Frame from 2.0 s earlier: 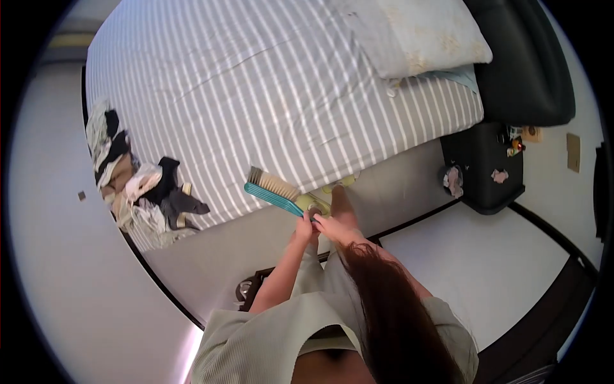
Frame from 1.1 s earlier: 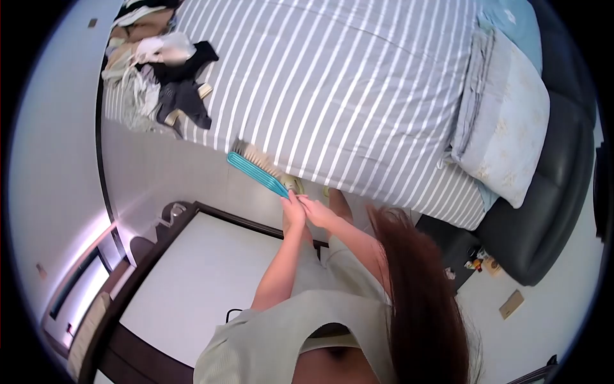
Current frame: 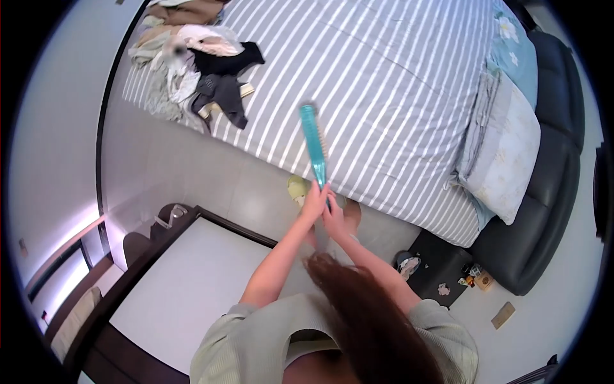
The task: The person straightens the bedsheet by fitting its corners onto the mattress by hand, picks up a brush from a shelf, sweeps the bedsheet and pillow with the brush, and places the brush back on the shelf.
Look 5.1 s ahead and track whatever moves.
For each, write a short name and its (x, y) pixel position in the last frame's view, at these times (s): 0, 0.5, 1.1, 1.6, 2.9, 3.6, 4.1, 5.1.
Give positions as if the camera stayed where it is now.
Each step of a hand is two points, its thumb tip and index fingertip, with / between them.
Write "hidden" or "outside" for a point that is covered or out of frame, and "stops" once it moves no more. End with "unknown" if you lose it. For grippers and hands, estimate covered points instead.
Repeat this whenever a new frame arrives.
teal long-handled brush: (317, 159) (447, 147) (433, 101) (333, 136) (321, 134) (243, 198) (161, 213) (48, 134)
left hand: (327, 184)/(323, 188) (442, 169)/(434, 165) (436, 117)/(427, 118) (355, 144)/(353, 152) (343, 153)/(340, 158) (269, 205)/(274, 209) (183, 217)/(189, 221) (53, 138)/(55, 138)
right hand: (322, 203)/(324, 194) (430, 174)/(433, 170) (433, 126)/(427, 125) (369, 155)/(360, 152) (346, 167)/(340, 159) (280, 221)/(275, 214) (192, 236)/(187, 225) (54, 146)/(56, 144)

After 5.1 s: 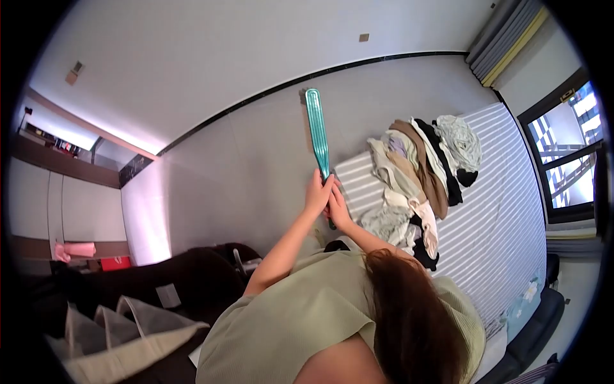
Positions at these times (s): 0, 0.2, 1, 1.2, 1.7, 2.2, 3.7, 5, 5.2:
teal long-handled brush: (320, 150) (305, 116) (376, 43) (401, 46) (428, 57) (467, 89) (486, 122) (494, 89) (502, 106)
left hand: (331, 175)/(327, 175) (314, 138)/(312, 138) (373, 58)/(372, 58) (394, 56)/(394, 56) (417, 60)/(415, 60) (460, 90)/(456, 90) (480, 116)/(477, 117) (491, 91)/(488, 91) (497, 100)/(495, 100)
right hand: (328, 190)/(322, 182) (311, 151)/(306, 146) (369, 58)/(367, 57) (387, 57)/(387, 57) (412, 54)/(412, 55) (457, 83)/(455, 84) (482, 110)/(480, 109) (493, 89)/(491, 87) (494, 96)/(493, 96)

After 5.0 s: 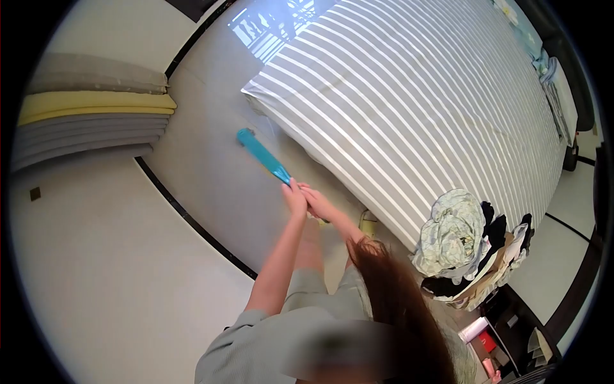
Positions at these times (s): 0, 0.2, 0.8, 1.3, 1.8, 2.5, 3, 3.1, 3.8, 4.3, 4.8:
teal long-handled brush: (274, 167) (332, 142) (255, 113) (235, 100) (396, 115) (288, 34) (328, 37) (298, 25) (405, 138) (449, 151) (418, 68)
left hand: (292, 178)/(295, 182) (331, 168)/(332, 173) (265, 133)/(267, 138) (248, 112)/(252, 118) (378, 134)/(373, 136) (287, 52)/(284, 59) (318, 50)/(315, 56) (296, 40)/(294, 46) (381, 144)/(381, 143) (435, 154)/(432, 154) (407, 81)/(402, 82)
right hand: (304, 189)/(298, 194) (329, 184)/(322, 181) (269, 146)/(264, 146) (252, 120)/(247, 122) (358, 105)/(355, 100) (286, 64)/(285, 60) (314, 50)/(311, 52) (297, 43)/(290, 44) (377, 140)/(372, 130) (434, 151)/(428, 143) (408, 81)/(397, 81)

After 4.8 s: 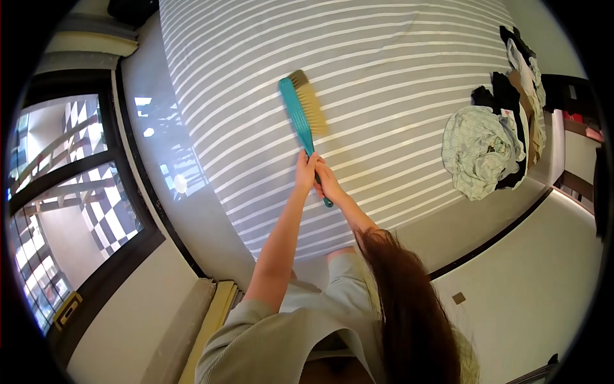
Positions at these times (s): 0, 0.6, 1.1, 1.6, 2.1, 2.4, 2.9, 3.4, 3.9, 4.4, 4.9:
teal long-handled brush: (304, 129) (186, 206) (228, 194) (230, 207) (211, 143) (143, 151) (226, 140) (154, 118) (237, 78) (151, 77) (154, 63)
left hand: (316, 153)/(315, 155) (202, 215)/(203, 216) (230, 216)/(231, 214) (240, 233)/(241, 229) (210, 165)/(212, 165) (154, 164)/(155, 166) (214, 161)/(219, 159) (165, 135)/(167, 136) (226, 100)/(229, 102) (155, 93)/(158, 93) (154, 79)/(159, 81)
right hand: (318, 162)/(314, 175) (200, 224)/(201, 234) (227, 226)/(221, 229) (238, 245)/(232, 244) (201, 176)/(196, 180) (150, 172)/(148, 179) (201, 164)/(197, 158) (162, 139)/(159, 143) (203, 100)/(198, 100) (154, 96)/(151, 105) (147, 83)/(147, 87)

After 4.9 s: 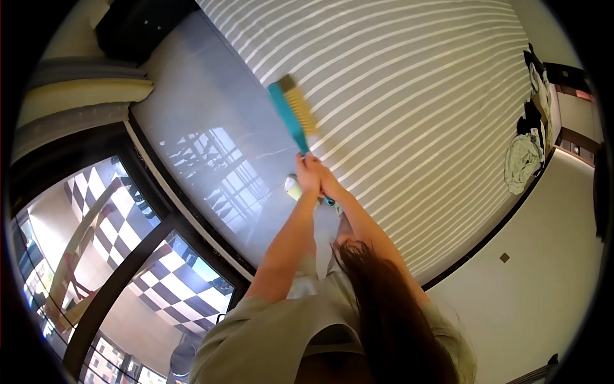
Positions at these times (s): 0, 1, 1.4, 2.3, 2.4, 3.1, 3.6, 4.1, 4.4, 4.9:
teal long-handled brush: (296, 130) (252, 109) (401, 82) (280, 58) (245, 70) (218, 34) (250, 5) (200, 3) outside outside
left hand: (308, 154)/(307, 154) (270, 134)/(269, 133) (388, 101)/(385, 100) (294, 78)/(293, 80) (264, 84)/(262, 88) (230, 47)/(230, 50) (243, 23)/(244, 24) (211, 14)/(211, 17) outside outside
right hand: (315, 165)/(306, 167) (281, 141)/(274, 153) (378, 97)/(372, 96) (296, 85)/(290, 91) (270, 88)/(262, 97) (232, 49)/(224, 61) (234, 28)/(223, 35) (209, 14)/(201, 23) outside (204, 3)/(202, 8)

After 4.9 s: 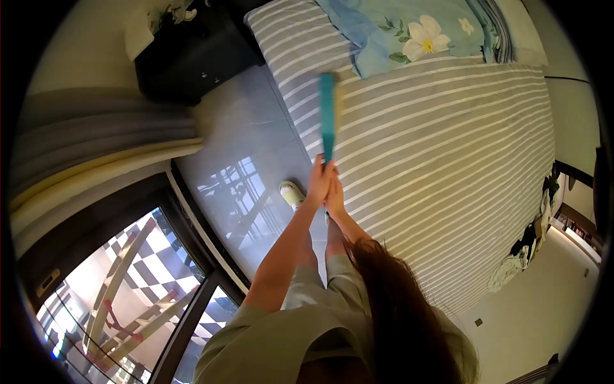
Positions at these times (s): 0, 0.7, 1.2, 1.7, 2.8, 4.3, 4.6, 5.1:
teal long-handled brush: (328, 131) (308, 97) (261, 77) (259, 49) (277, 36) (450, 193) (383, 148) (382, 146)
left hand: (332, 162)/(330, 159) (307, 122)/(307, 122) (278, 95)/(276, 96) (273, 62)/(274, 65) (283, 53)/(283, 59) (437, 208)/(436, 204) (387, 177)/(383, 174) (390, 177)/(385, 172)
right hand: (330, 176)/(322, 174) (304, 139)/(295, 137) (287, 104)/(279, 109) (281, 70)/(272, 76) (285, 60)/(276, 68) (433, 207)/(432, 203) (376, 189)/(372, 187) (383, 188)/(376, 194)

